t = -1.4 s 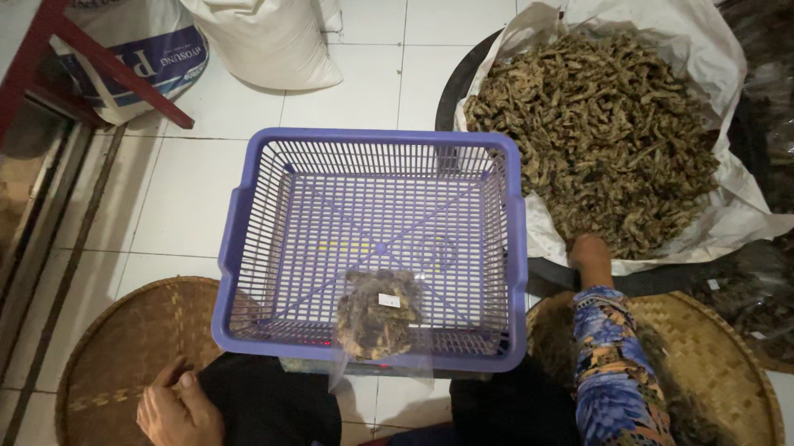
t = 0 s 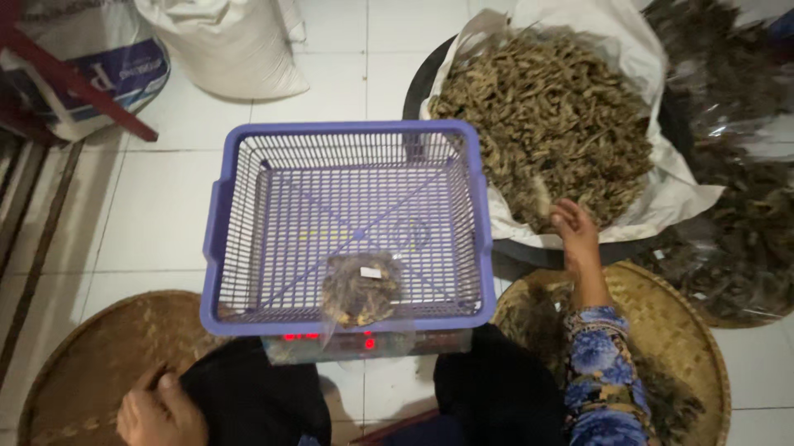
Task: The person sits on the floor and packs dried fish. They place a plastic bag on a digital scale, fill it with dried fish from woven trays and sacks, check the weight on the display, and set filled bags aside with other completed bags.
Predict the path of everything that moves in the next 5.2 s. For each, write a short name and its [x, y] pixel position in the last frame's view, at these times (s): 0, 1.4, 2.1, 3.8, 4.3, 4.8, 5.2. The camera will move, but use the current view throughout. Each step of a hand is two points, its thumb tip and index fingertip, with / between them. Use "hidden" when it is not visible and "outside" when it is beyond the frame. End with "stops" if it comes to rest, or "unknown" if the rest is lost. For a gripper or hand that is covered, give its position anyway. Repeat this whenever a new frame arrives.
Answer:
small dried fish piece: hidden hidden hidden hidden hidden [570, 230] [395, 358]
thin dried fish piece: hidden [590, 206] [482, 399] hidden hidden hidden hidden
left hand: [170, 380]/[169, 380] [178, 362]/[171, 373] [176, 409]/[170, 402] unknown
right hand: [556, 212]/[560, 199] [588, 228]/[594, 216] [501, 415]/[512, 418] [557, 213]/[555, 201] [557, 207]/[557, 198] [575, 232]/[585, 223] [438, 367]/[454, 370]

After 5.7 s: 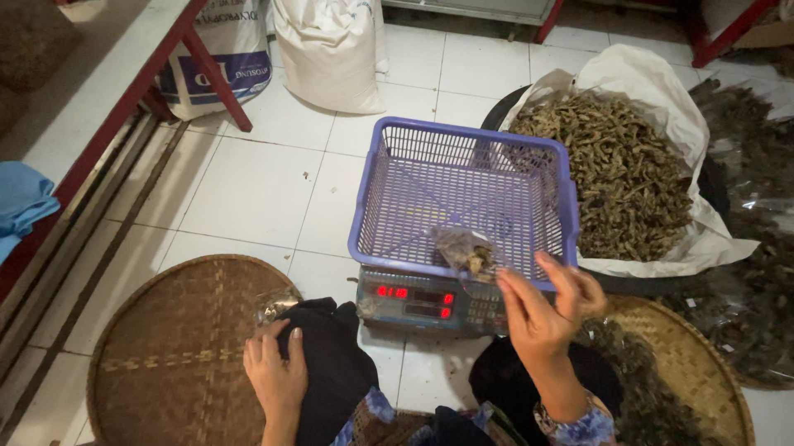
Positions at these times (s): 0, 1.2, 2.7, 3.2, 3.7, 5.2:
clear plastic bag of dried fish: [465, 253] [465, 253] [718, 384] hidden hidden hidden
left hand: [296, 331]/[285, 323] [297, 334]/[287, 325] [256, 336]/[250, 334] [272, 331]/[268, 325] [236, 375]/[231, 379] [256, 291]/[257, 272]
right hand: [501, 279]/[509, 275] [506, 294]/[504, 281] [725, 391]/[720, 390] [671, 389]/[669, 392] [558, 331]/[558, 331] [593, 311]/[595, 310]

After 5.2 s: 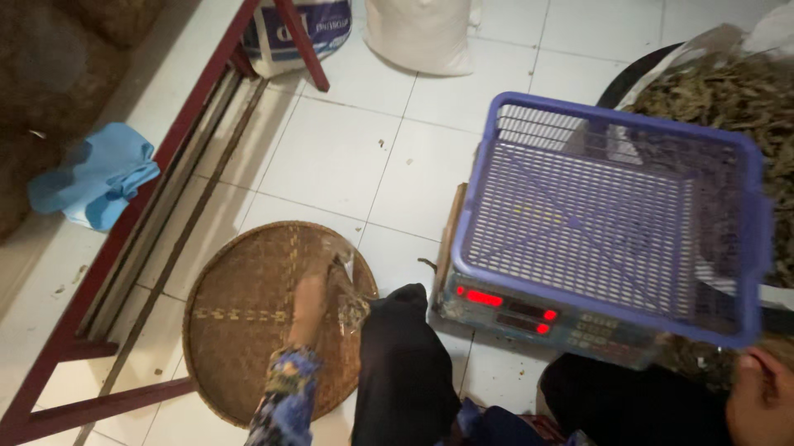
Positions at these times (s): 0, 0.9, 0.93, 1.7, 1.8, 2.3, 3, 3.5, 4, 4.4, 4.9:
clear plastic bag of dried fish: [346, 280] [666, 238] [665, 231] [618, 298] stops
long pale dried fish piece: hidden hidden hidden [650, 311] [650, 311] [650, 311] [645, 308] [646, 300] [736, 339] outside outside
left hand: [331, 271]/[333, 252] [632, 168]/[637, 150] [637, 174]/[645, 156] [570, 354]/[560, 327] [457, 313]/[456, 295] [383, 316]/[380, 303] [387, 319]/[387, 307] [389, 320]/[393, 315] stops
right hand: [736, 349]/[738, 348] [766, 370]/[769, 366] [768, 371]/[770, 367] [772, 376]/[771, 372] [775, 380]/[775, 376] [775, 376]/[776, 370] [656, 342]/[668, 315] [652, 323]/[672, 304] [787, 396]/outside outside outside

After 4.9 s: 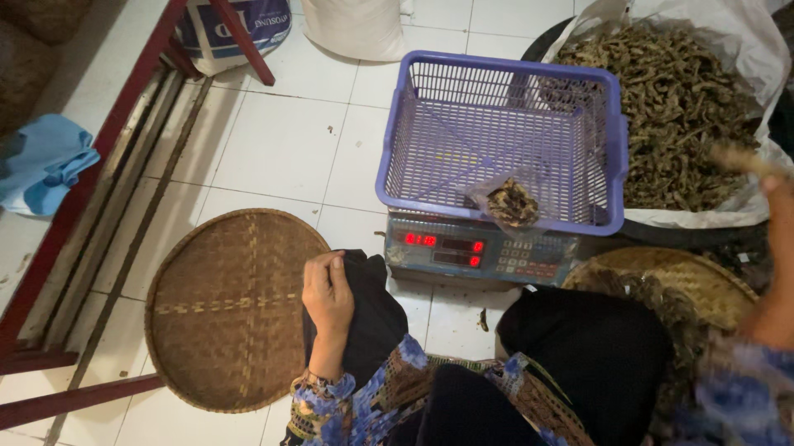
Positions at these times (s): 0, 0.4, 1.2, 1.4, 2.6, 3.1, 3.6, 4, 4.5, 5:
clear plastic bag of dried fish: [509, 202] [509, 202] [509, 202] [509, 202] [509, 202] [509, 202] [509, 202] [504, 195] outside [713, 293]
left hand: [336, 258]/[339, 257] [339, 260]/[342, 260] [338, 252]/[342, 251] [340, 250]/[344, 251] [346, 253]/[349, 253] [349, 253]/[351, 253] [355, 250]/[357, 250] [343, 254]/[345, 254] [335, 257]/[337, 257] [334, 249]/[335, 254]
right hand: [726, 199]/[735, 194] [540, 326]/[539, 322] [467, 323]/[472, 324] [466, 322]/[469, 323] [532, 217]/[526, 198] [632, 253]/[635, 251] [586, 245]/[601, 213] [545, 212]/[546, 203] outside [741, 286]/[741, 279]

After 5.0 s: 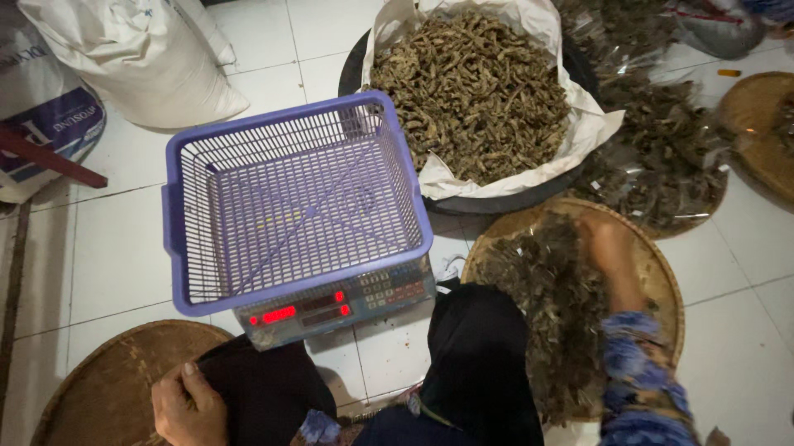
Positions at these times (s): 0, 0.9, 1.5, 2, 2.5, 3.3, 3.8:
clear plastic bag of dried fish: [208, 396] [208, 396] [208, 396] [208, 396] [202, 389] [80, 380] [242, 227]
left hand: [186, 364]/[191, 368] [202, 358]/[203, 360] [156, 445]/outside [231, 405]/[224, 387] [231, 367]/[223, 354] [57, 403]/[40, 394] [192, 188]/[190, 169]
right hand: [580, 224]/[578, 218] [513, 273]/[512, 266] [499, 278]/[500, 271] unknown

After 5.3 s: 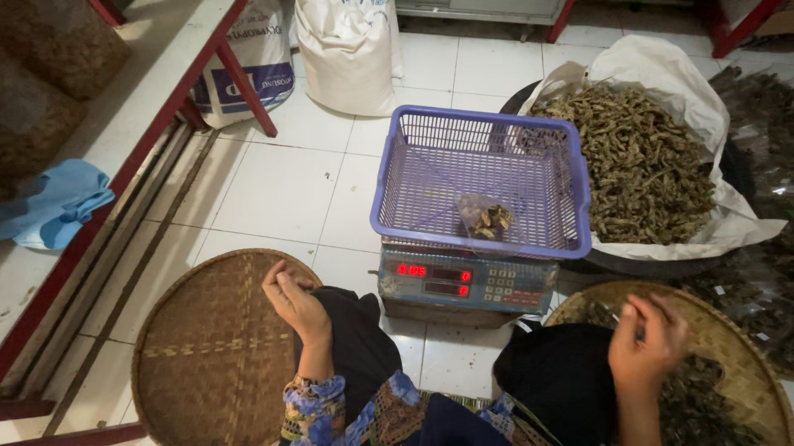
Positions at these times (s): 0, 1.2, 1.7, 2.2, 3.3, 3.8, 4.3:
curved pale dried fish piece: hidden hidden hidden [643, 210] [504, 220] [501, 222] [497, 231]
right hand: [629, 306]/[633, 301] [617, 224]/[611, 213] [587, 222]/[582, 213] [650, 214]/[657, 206] [506, 235]/[514, 236] [505, 243]/[498, 244] [510, 252]/[504, 238]

